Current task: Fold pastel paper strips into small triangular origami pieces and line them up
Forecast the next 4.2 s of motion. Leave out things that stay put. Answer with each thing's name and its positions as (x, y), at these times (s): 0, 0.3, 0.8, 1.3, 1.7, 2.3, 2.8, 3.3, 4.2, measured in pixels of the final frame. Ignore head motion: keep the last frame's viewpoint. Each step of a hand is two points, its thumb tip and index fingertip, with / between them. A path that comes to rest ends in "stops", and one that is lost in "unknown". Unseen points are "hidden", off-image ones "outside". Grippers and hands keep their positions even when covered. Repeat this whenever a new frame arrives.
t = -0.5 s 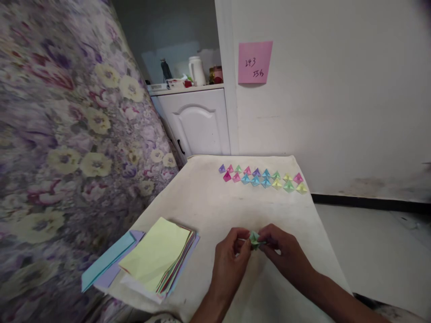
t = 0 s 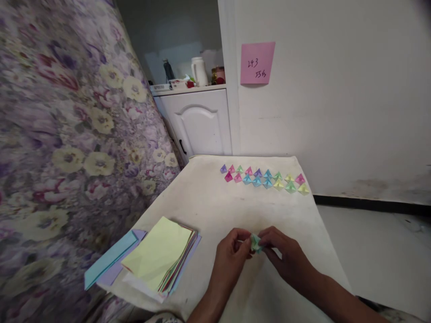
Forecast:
left hand: (253, 238)/(253, 239) (255, 246)/(255, 243) (251, 253)/(257, 248) (247, 254)/(258, 246) (246, 249)/(255, 242) (247, 253)/(256, 247) (251, 247)/(255, 243) (255, 250)/(256, 242) (259, 255)/(257, 238)
right hand: (266, 247)/(261, 250) (265, 252)/(257, 255) (263, 258)/(257, 264) (263, 255)/(257, 259) (261, 255)/(256, 255) (262, 251)/(259, 252) (260, 249)/(260, 251) (261, 249)/(260, 250) (265, 253)/(260, 251)

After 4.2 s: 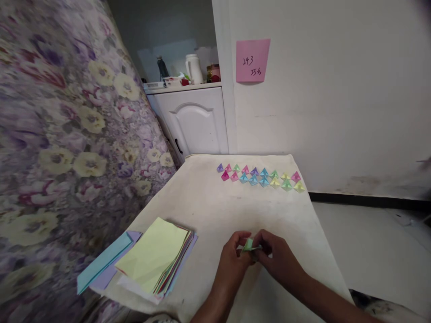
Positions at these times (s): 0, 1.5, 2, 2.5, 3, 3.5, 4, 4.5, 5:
small green origami piece: (248, 246) (251, 248) (253, 250) (252, 250) (253, 249) (250, 252) (251, 256) (254, 257) (256, 253)
left hand: (255, 254)/(253, 237) (245, 251)/(247, 254) (250, 251)/(250, 256) (249, 255)/(253, 259) (251, 256)/(253, 257) (244, 252)/(250, 252) (242, 251)/(248, 254) (243, 251)/(249, 251) (246, 250)/(253, 249)
right hand: (260, 252)/(256, 250) (262, 244)/(259, 243) (269, 250)/(258, 251) (260, 253)/(259, 257) (259, 253)/(258, 256) (256, 250)/(254, 253) (254, 252)/(254, 256) (256, 253)/(257, 262) (269, 253)/(259, 243)

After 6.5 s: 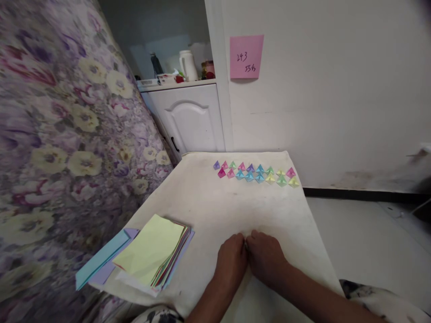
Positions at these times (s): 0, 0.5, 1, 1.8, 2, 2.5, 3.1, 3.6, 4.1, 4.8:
small green origami piece: (246, 244) (247, 245) (246, 250) (248, 247) (249, 248) (253, 250) (252, 249) (249, 251) (253, 243) (288, 200)
right hand: (251, 249)/(248, 250) (253, 250)/(252, 250) (253, 250)/(252, 249) (256, 245)/(255, 248) (255, 245)/(256, 248) (263, 234)/(260, 231) (263, 246)/(259, 246) (255, 244)/(256, 249) (258, 237)/(259, 241) (297, 199)/(295, 203)

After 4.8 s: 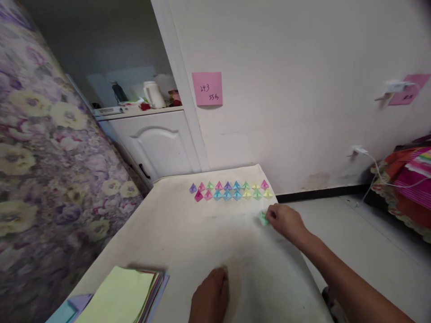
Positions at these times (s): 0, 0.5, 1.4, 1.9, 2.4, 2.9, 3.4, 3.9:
small green origami piece: (264, 218) (272, 207) (250, 237) (253, 237) (247, 239) (238, 244) stops
left hand: (224, 280)/(228, 283) (226, 281)/(230, 284) (234, 261)/(239, 264) (250, 233)/(251, 238) (246, 231)/(248, 238) (227, 241)/(229, 247) (231, 245)/(232, 248) (232, 247)/(231, 246)
right hand: (272, 215)/(272, 220) (281, 205)/(279, 209) (266, 221)/(266, 226) stops

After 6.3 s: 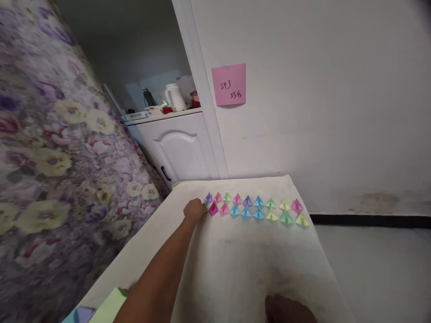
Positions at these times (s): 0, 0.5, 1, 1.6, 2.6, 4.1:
pale yellow paper sheet: (111, 307) (111, 307) (111, 307) (111, 307) (160, 292) (153, 292)

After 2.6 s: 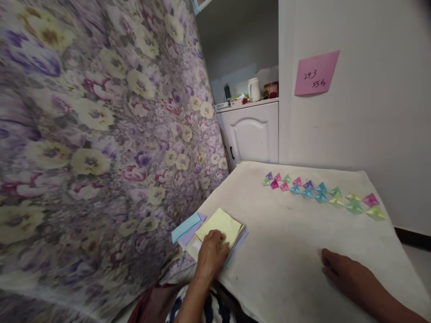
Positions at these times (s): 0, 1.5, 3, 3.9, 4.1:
pale yellow paper sheet: (222, 226) (221, 223) (309, 238) (298, 218) (301, 224)
left hand: (226, 243)/(226, 241) (224, 235)/(229, 231) (301, 224)/(303, 220) (293, 224)/(288, 220) (293, 222)/(288, 221)
right hand: (330, 270)/(328, 269) (319, 259)/(323, 267) (333, 229)/(320, 222) (340, 233)/(331, 219) (327, 231)/(321, 225)

